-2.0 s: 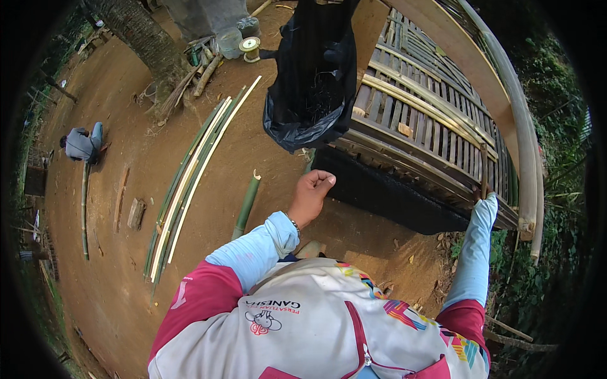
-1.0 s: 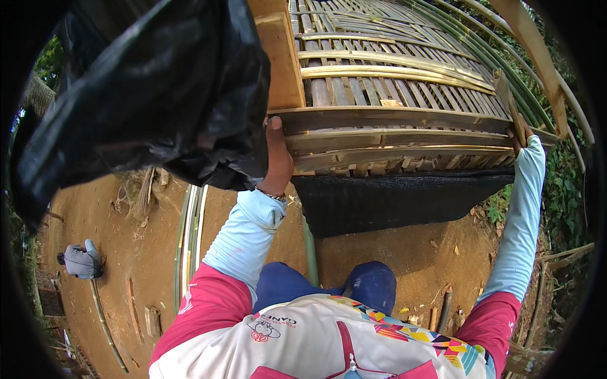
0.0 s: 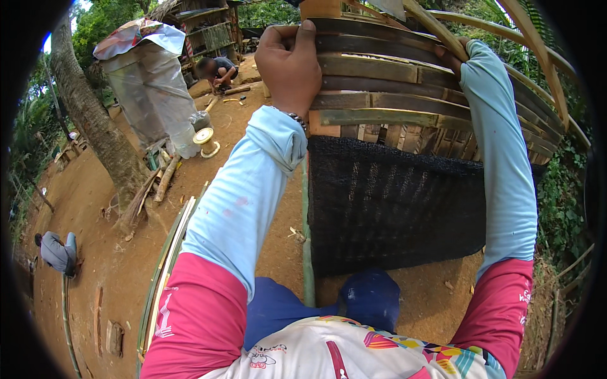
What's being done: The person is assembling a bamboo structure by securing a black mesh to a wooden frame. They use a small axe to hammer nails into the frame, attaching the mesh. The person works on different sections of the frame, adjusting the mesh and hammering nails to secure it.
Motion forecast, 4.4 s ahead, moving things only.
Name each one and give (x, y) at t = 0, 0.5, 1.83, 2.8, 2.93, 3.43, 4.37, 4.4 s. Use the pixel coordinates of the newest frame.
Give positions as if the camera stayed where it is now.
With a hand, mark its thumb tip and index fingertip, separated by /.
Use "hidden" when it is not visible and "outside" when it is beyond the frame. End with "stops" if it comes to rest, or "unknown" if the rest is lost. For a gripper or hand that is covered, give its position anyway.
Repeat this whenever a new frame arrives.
small axe with wooden handle: (424, 19) (426, 21) (410, 16) (428, 17) hidden hidden (412, 18) (410, 16)
dark bamboo slat: (417, 41) (431, 46) (409, 40) (399, 31) (402, 41) (415, 40) stops
left hand: (312, 24)/(306, 35) (307, 24)/(300, 35) (308, 36)/(303, 30) (315, 25)/(313, 29) (320, 25)/(317, 27) (321, 26)/(320, 30) (298, 27)/(300, 32) (298, 28)/(299, 32)
right hand: (434, 49)/(449, 46) (445, 52)/(453, 50) (425, 45)/(446, 52) (443, 48)/(460, 55) unknown

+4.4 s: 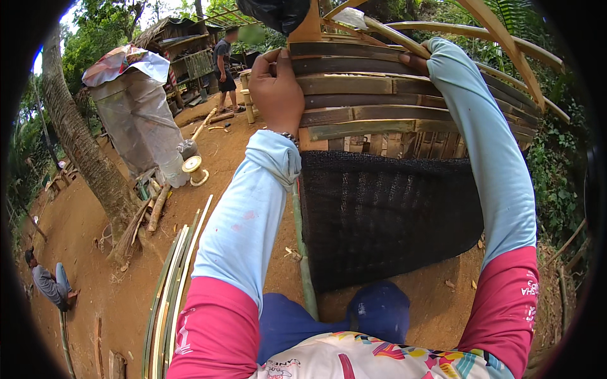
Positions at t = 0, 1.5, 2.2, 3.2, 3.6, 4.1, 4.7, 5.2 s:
small axe with wooden handle: (387, 31) (384, 31) (380, 30) (389, 32) (414, 27) (403, 133) (392, 146) (401, 149)
dark bamboo slat: (389, 53) (392, 54) (391, 55) (393, 54) (404, 56) (405, 56) (397, 56) (390, 55)
small metal nail: hidden (302, 45) (304, 44) (313, 44) (320, 45) (323, 44) hidden hidden
left hand: (286, 51)/(287, 55) (302, 51)/(297, 45) (301, 51)/(297, 46) (311, 50)/(307, 45) (316, 52)/(314, 48) (315, 51)/(315, 48) (319, 52)/(316, 49) (324, 56)/(320, 57)
right hand: (400, 57)/(421, 57) (402, 58)/(423, 58) (398, 56)/(422, 57) (408, 61)/(426, 59) (424, 58)/(430, 46) (405, 165)/(411, 150) (398, 180)/(399, 168) (394, 194)/(401, 167)

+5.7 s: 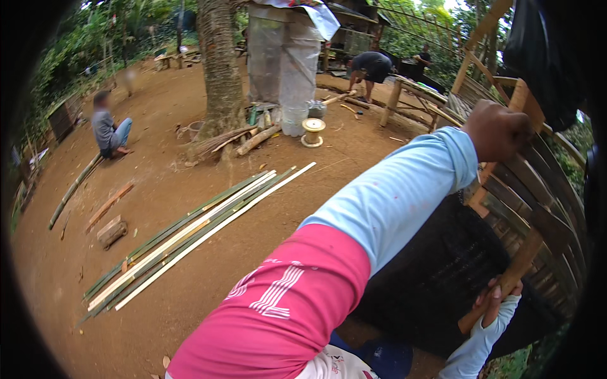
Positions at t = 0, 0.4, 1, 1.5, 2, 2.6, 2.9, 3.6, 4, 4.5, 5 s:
small axe with wooden handle: (526, 254) (522, 249) (535, 247) (576, 211) (538, 179) (545, 188) (536, 178) (546, 192) (534, 179) hidden hidden
dark bamboo slat: (564, 182) (571, 192) (572, 193) (572, 194) (571, 200) (576, 212) (573, 203) (581, 225) (572, 206) stops
left hand: (525, 138)/(525, 136) (527, 137)/(526, 135) (528, 136)/(528, 133) (521, 133)/(522, 128) (523, 133)/(523, 128) (523, 134)/(524, 128) (522, 133)/(524, 127) (523, 134)/(524, 128) (523, 134)/(523, 128) (521, 135)/(521, 129) (516, 130)/(516, 124)
right hand: (501, 286)/(511, 275) (497, 284)/(505, 273) (509, 282)/(517, 272) (551, 236)/(553, 228) (516, 219)/(534, 199) (515, 220)/(535, 205) (512, 217)/(532, 203) (513, 220)/(533, 206) (511, 220)/(529, 207) (567, 220)/(585, 224) (568, 226)/(583, 215)

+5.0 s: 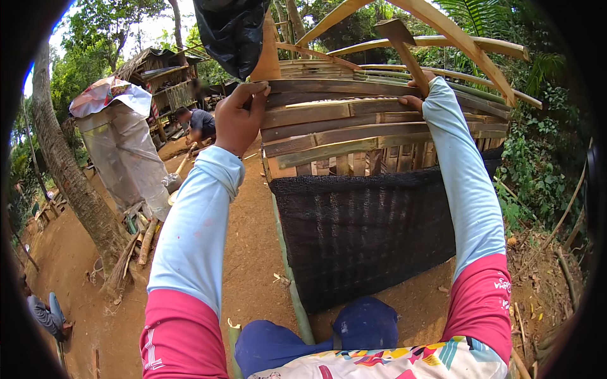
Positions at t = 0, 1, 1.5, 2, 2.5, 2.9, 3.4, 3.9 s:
small axe with wooden handle: (409, 59) (386, 47) (389, 45) (407, 88) (340, 60) (328, 51) (366, 33) (347, 21)
left hand: (265, 92)/(262, 87) (365, 84)/(360, 75) (374, 89)/(356, 78) (375, 84)/(358, 79) (374, 85)/(360, 78) (372, 80)/(362, 76) (371, 78)/(364, 78) (372, 81)/(359, 76)
right hand: (400, 99)/(411, 77) (408, 90)/(417, 65) (406, 84)/(409, 55) (410, 133)/(415, 119) (377, 77)/(361, 61) (360, 49)/(350, 38) (357, 40)/(349, 29) (368, 41)/(364, 37)

